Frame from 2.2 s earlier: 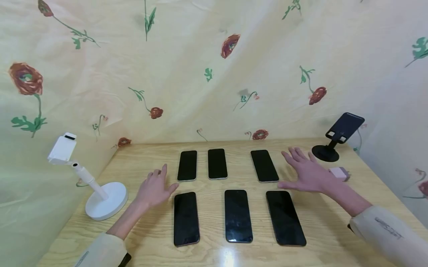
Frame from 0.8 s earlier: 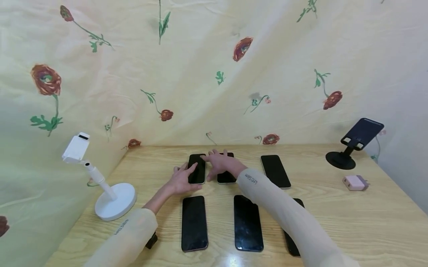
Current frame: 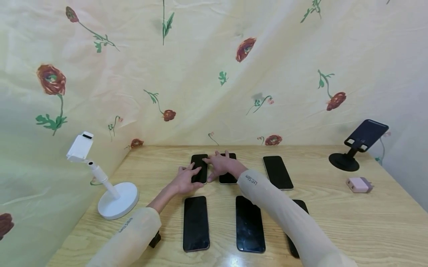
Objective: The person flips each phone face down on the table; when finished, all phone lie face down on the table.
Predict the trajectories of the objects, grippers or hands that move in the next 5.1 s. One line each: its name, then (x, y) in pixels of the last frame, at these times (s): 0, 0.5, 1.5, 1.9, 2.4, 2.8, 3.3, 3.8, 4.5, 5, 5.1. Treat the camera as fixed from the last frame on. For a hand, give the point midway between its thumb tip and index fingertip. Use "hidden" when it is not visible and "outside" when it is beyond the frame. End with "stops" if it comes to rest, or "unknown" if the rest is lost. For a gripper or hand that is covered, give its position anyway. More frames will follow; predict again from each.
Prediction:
left hand: (209, 175) (209, 175) (202, 168) (201, 167) (199, 167) (199, 167) (197, 167) (195, 169) (193, 173) stops

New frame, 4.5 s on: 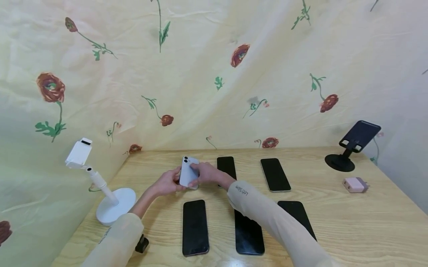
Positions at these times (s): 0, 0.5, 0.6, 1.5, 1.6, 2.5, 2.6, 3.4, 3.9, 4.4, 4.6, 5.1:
left hand: (192, 176) (190, 179) (190, 179) (193, 180) (193, 179) (193, 180) (193, 181) (218, 175) (237, 177) stops
right hand: (196, 175) (195, 177) (195, 177) (195, 178) (196, 178) (196, 181) (196, 181) (241, 169) stops

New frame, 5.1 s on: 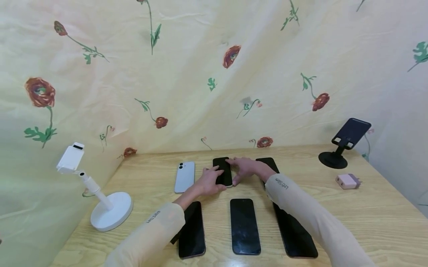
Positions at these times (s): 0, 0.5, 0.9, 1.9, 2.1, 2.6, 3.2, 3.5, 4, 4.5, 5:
left hand: (232, 178) (231, 178) (230, 174) (228, 171) (228, 171) (227, 169) (225, 169) (224, 170) (225, 174) (224, 176) (223, 179)
right hand: (235, 172) (235, 170) (235, 167) (230, 162) (230, 161) (228, 160) (224, 160) (224, 165) (225, 172) stops

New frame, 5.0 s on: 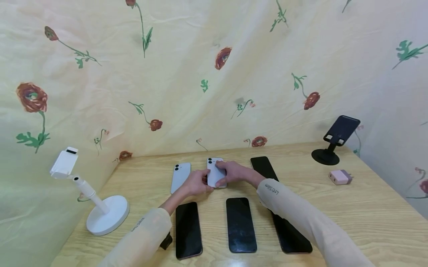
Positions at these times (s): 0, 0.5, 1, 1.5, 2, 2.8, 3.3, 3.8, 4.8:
left hand: (219, 179) (219, 187) (217, 186) (249, 176) (271, 176) (273, 180) (273, 180) (272, 176) (269, 170)
right hand: (222, 174) (222, 176) (226, 170) (269, 156) (278, 161) (276, 163) (276, 163) (275, 159) (269, 157)

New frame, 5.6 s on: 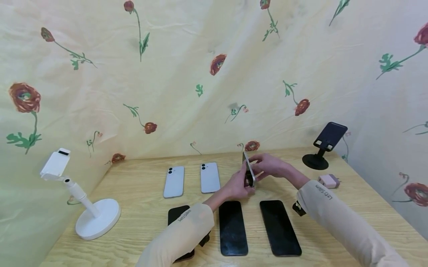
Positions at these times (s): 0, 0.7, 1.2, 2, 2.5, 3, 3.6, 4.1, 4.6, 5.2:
left hand: (259, 173) (256, 173) (256, 173) (251, 174) (250, 175) (250, 176) (251, 177) (251, 178) (252, 180) (245, 181)
right hand: (255, 165) (254, 168) (255, 169) (255, 172) (255, 173) (255, 173) (255, 174) (255, 174) (255, 174) (259, 173)

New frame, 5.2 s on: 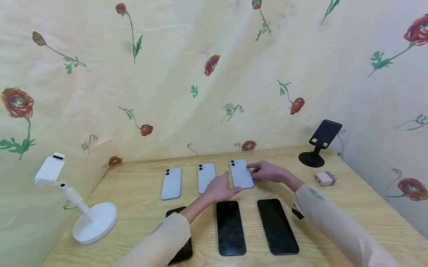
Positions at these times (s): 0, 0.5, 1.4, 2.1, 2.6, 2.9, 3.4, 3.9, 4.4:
left hand: (242, 181) (206, 201) (184, 239) (188, 240) stops
right hand: (256, 172) (250, 176) (222, 202) (199, 213) (194, 217) (192, 221) stops

